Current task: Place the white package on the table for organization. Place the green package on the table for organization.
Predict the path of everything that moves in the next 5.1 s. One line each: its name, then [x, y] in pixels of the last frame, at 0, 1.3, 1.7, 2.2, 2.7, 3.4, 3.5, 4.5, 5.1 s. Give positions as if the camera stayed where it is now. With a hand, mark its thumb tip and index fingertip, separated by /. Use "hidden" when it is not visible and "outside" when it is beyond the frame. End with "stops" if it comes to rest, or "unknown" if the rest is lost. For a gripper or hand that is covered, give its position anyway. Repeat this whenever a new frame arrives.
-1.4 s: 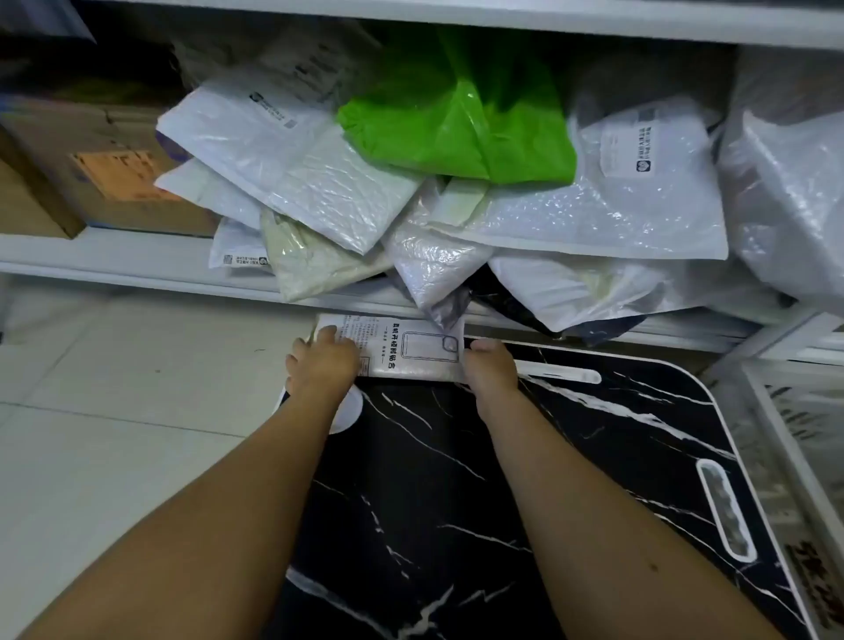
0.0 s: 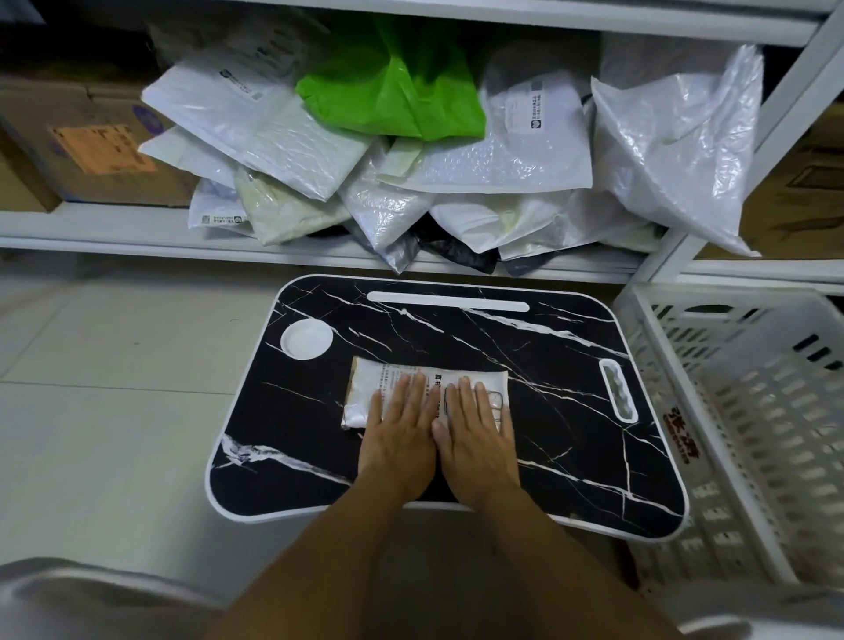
green plastic mailer: [396, 82] [396, 82] [396, 82] [396, 82] [396, 82] [396, 82] [395, 84] [352, 104] [319, 273]
left hand: [433, 428]/[430, 381] [410, 401]/[386, 365] [410, 418]/[401, 376] [401, 425]/[386, 377] [398, 399]/[393, 391] [340, 156]/[327, 152] [341, 135]/[338, 149] [325, 144]/[336, 130] [273, 346]/[287, 315]
right hand: [444, 419]/[455, 379] [422, 394]/[424, 364] [433, 416]/[450, 379] [450, 413]/[458, 376] [468, 413]/[463, 375] [423, 133]/[422, 151] [429, 102]/[425, 129] [411, 144]/[402, 152] [405, 349]/[399, 340]

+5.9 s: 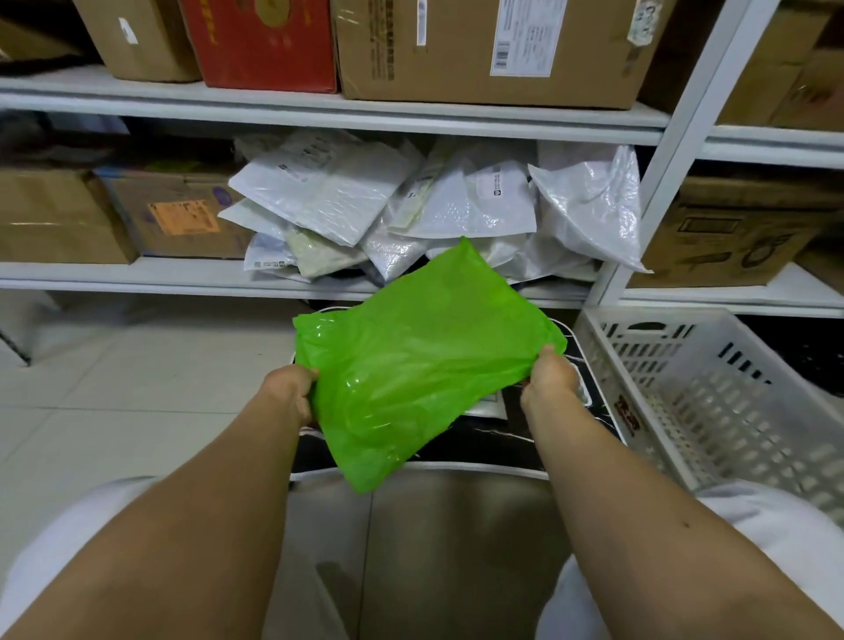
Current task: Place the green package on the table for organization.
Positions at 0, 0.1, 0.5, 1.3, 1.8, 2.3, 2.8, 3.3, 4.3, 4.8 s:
green plastic mailer: [419, 356] [425, 354] [426, 378] [457, 384] [452, 390] stops
left hand: [317, 376]/[329, 369] [312, 375]/[324, 368] [316, 369]/[330, 366] [391, 335]/[374, 320] [447, 396]/[435, 362] [446, 403]/[429, 369] [453, 357]/[451, 338] [446, 362]/[433, 350] [443, 360]/[423, 335] [450, 405]/[427, 366]
right hand: [544, 349]/[535, 356] [554, 348]/[544, 358] [559, 373]/[551, 395] [528, 396]/[547, 383] [451, 404]/[459, 378] [449, 411]/[457, 393] [452, 361]/[454, 343] [452, 369]/[459, 350] [457, 358]/[474, 338] [452, 396]/[470, 367]

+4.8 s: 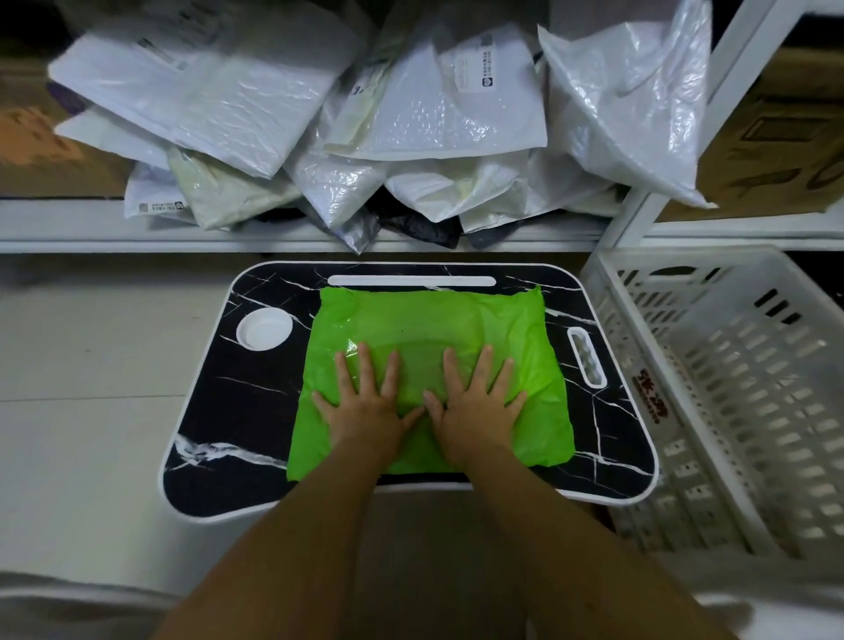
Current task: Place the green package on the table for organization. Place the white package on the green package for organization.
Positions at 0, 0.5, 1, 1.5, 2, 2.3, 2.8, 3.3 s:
left hand: [425, 400]/[393, 346] [410, 407]/[389, 343] [400, 396]/[386, 352] [410, 346]/[404, 312] [415, 333]/[384, 307] [417, 338]/[376, 309] [353, 331]/[349, 316] [245, 202]/[240, 190]
right hand: [426, 388]/[451, 345] [430, 382]/[447, 346] [426, 379]/[439, 343] [415, 349]/[431, 315] [440, 325]/[466, 304] [439, 331]/[476, 311] [466, 316]/[480, 313] [315, 185]/[321, 198]

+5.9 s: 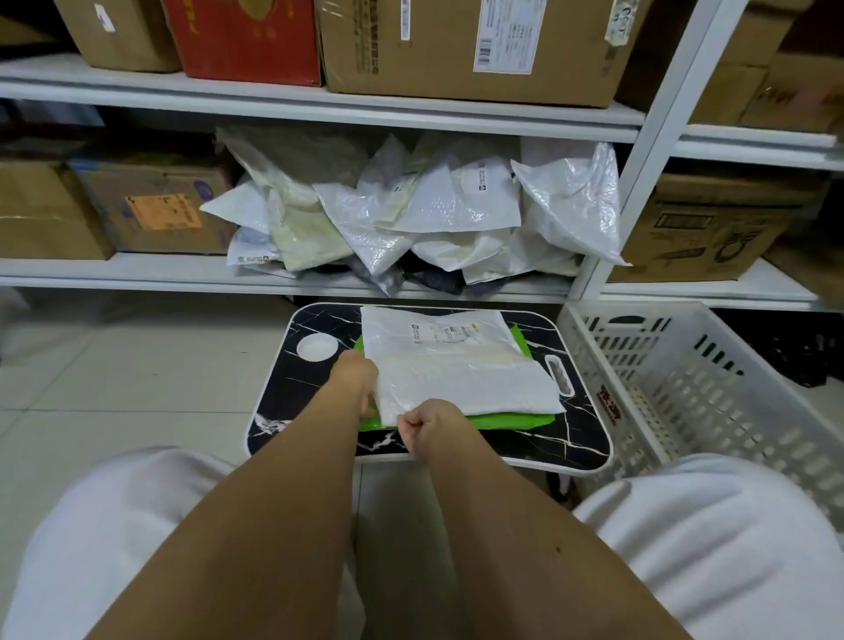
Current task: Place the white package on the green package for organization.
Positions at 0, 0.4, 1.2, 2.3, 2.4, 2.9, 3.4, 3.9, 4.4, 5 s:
green plastic mailer: [494, 421] [494, 421] [494, 421] [494, 421] [494, 421] [494, 421] [494, 421] [512, 321] [374, 330] [388, 309]
left hand: [369, 377]/[379, 363] [372, 362]/[364, 341] [435, 384]/[427, 358] [434, 358]/[419, 337] [431, 347]/[409, 334] [437, 348]/[432, 326] [424, 346]/[399, 331] [383, 344]/[331, 366] [409, 357]/[403, 375] [421, 339]/[414, 354]
right hand: [408, 417]/[399, 417] [432, 362]/[435, 381] [441, 383]/[445, 361] [440, 358]/[453, 338] [446, 349]/[461, 340] [442, 348]/[450, 328] [462, 344]/[472, 331] [494, 339]/[530, 347] [484, 356]/[490, 372] [507, 346]/[509, 356]

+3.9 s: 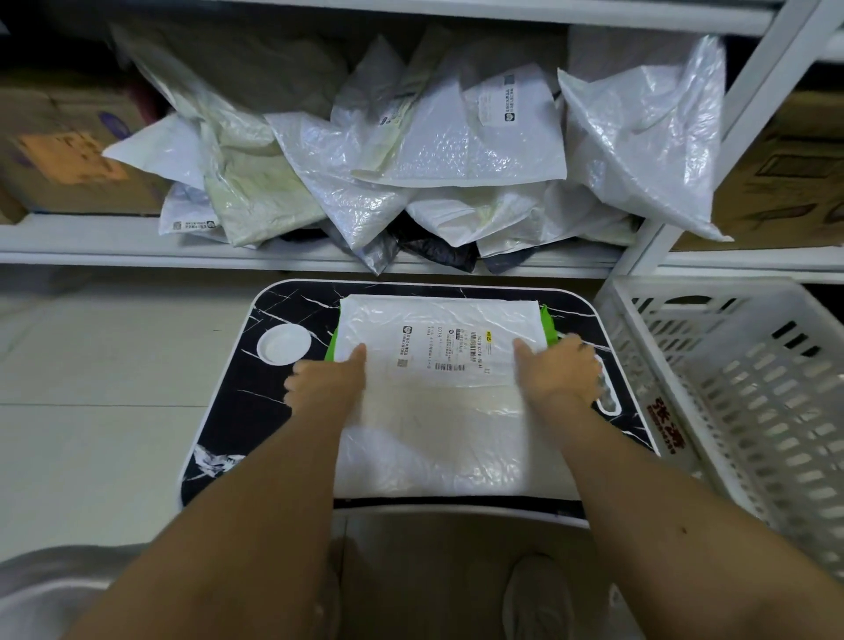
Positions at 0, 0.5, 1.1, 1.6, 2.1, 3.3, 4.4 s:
green plastic mailer: [549, 330] [344, 342] [357, 316] [531, 297] [783, 278] outside outside
white labeled padded mailer: [446, 392] [456, 403] [485, 388] [745, 415] outside [755, 495] [743, 508]
left hand: [366, 347]/[300, 374] [400, 370]/[393, 391] [415, 349]/[407, 366] [601, 323]/[545, 336] outside/[752, 325] [707, 466]/[710, 426] [714, 465]/[726, 429]
right hand: [517, 341]/[565, 348] [503, 369]/[511, 387] [537, 360]/[539, 372] [803, 366]/[816, 386] outside [772, 492]/[806, 492] [662, 530]/[675, 497]

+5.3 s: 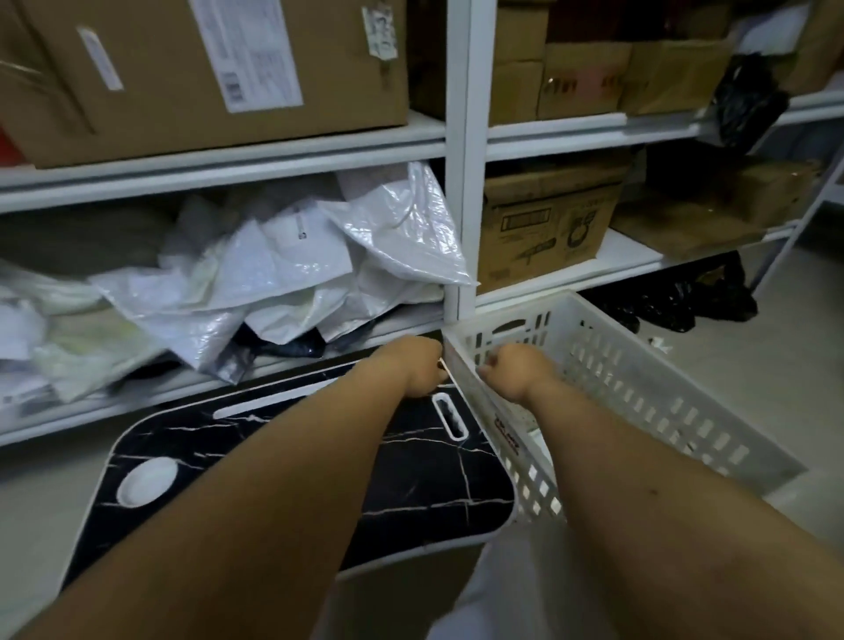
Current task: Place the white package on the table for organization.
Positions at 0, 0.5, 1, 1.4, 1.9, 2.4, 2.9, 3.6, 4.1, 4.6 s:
crumpled glossy white mailer: [402, 227] [402, 227] [411, 223] [421, 221] [412, 224] [413, 224] [451, 262] [366, 350] [298, 430] [308, 460]
left hand: [446, 370]/[435, 363] [325, 337]/[322, 321] [316, 333]/[321, 299] [318, 338]/[320, 308] [310, 341]/[318, 310] [303, 342]/[313, 312] [333, 317]/[318, 299] [205, 439]/[214, 396] [110, 475]/[108, 469] [192, 443]/[178, 430]
right hand: [479, 365]/[486, 377] [390, 293]/[378, 271] [416, 267]/[417, 245] [468, 242]/[472, 218] [442, 244]/[441, 237] [474, 231]/[475, 243] [592, 191]/[589, 197] [437, 209]/[431, 223] [358, 394]/[376, 412] [293, 414]/[313, 385]

